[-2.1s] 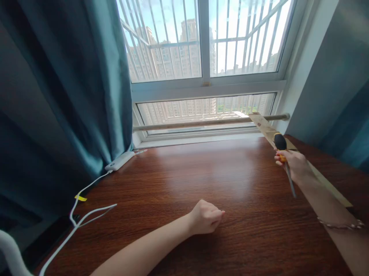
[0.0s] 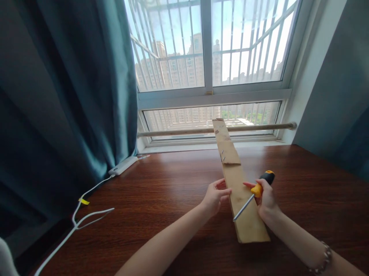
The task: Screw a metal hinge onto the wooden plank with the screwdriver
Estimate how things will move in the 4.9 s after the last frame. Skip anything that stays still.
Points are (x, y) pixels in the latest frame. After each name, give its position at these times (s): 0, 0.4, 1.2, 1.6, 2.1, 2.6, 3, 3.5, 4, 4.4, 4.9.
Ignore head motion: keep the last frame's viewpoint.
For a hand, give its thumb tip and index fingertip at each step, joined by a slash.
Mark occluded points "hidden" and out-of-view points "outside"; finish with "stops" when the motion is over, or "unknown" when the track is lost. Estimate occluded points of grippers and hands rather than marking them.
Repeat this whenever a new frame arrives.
black and yellow screwdriver: (257, 191) (247, 191) (248, 194) (250, 183) (243, 176) (239, 175) (240, 173) (232, 171) (244, 166) (244, 157) (242, 150)
long wooden plank: (234, 176) (224, 176) (226, 179) stops
small wooden piece: (229, 154) (220, 156) (222, 159) (222, 159) (223, 158) (223, 158) (221, 156) (207, 160) (203, 165) stops
left hand: (234, 191)/(232, 180) (225, 193)/(225, 182) (226, 196)/(226, 184) (225, 192)/(219, 178) (222, 174)/(217, 160) (223, 168)/(217, 156) (220, 168)/(212, 154) (217, 167)/(213, 161) (210, 166)/(208, 162) stops
right hand: (254, 181)/(245, 183) (244, 182)/(236, 184) (245, 184)/(241, 189) (247, 174)/(247, 177) (243, 166)/(242, 172) (238, 164)/(235, 172) (240, 163)/(238, 171) (232, 160)/(230, 170) (252, 158)/(243, 166) (243, 152)/(241, 154) (241, 147)/(240, 148)

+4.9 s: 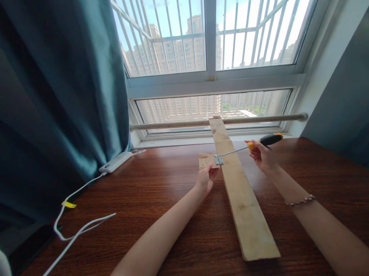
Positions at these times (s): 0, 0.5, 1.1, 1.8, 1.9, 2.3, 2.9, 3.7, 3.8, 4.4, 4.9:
black and yellow screwdriver: (253, 145) (248, 145) (246, 146) (241, 145) (240, 143) (242, 142) (241, 144) (245, 146) (244, 146) stops
right hand: (252, 141)/(250, 142) (246, 144)/(247, 144) (241, 147)/(244, 144) (237, 142)/(239, 143) (236, 140)/(238, 140) (242, 144)/(244, 134) (240, 140)/(241, 141) (243, 140)/(244, 143) (242, 140)/(244, 143) (240, 142)/(242, 142) (242, 147)/(244, 144)

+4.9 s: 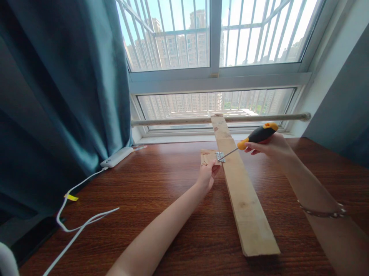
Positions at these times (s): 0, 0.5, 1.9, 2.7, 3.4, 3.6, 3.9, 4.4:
right hand: (245, 144)/(247, 141) (247, 144)/(246, 133) (248, 140)/(249, 135) (246, 138)/(247, 138) (246, 137)/(249, 140) (246, 137)/(249, 141) (245, 137)/(248, 139) (249, 142)/(251, 136)

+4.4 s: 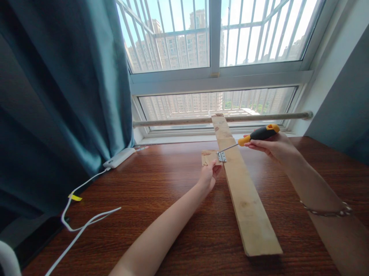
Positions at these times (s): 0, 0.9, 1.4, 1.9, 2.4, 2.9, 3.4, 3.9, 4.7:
black and yellow screwdriver: (246, 140) (248, 140) (244, 142) (246, 140) (245, 141) (245, 141) (245, 140) (246, 140) (248, 159)
right hand: (249, 141)/(252, 136) (250, 134)/(255, 136) (246, 140)/(249, 139) (249, 137)/(253, 137) (245, 138)/(247, 138) (245, 136)/(249, 139) (245, 139)/(249, 139) (244, 140)/(249, 132) unknown

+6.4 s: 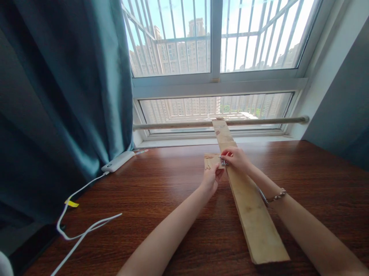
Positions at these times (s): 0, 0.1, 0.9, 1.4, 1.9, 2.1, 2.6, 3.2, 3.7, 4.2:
right hand: (222, 156)/(222, 157) (222, 156)/(222, 157) (223, 155)/(222, 156) (221, 157)/(221, 157) (222, 155)/(222, 155) (221, 156)/(222, 156) (223, 154)/(222, 154) (231, 154)/(231, 153) (223, 164)/(224, 164) (222, 164)/(224, 164)

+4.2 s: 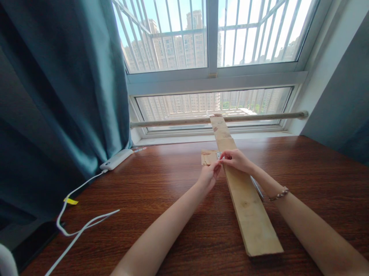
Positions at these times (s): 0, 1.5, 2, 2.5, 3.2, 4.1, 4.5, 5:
small wooden piece: (209, 159) (203, 163) (161, 183) (155, 182) (156, 182) (153, 183) (153, 182) (150, 185)
left hand: (220, 162)/(219, 158) (211, 166)/(210, 164) (169, 186)/(167, 182) (155, 189)/(151, 185) (152, 188)/(149, 183) (150, 188)/(147, 184) (148, 185)/(140, 179) (173, 194)/(176, 184)
right hand: (219, 161)/(221, 161) (220, 156)/(223, 157) (165, 179)/(167, 183) (161, 179)/(163, 179) unknown

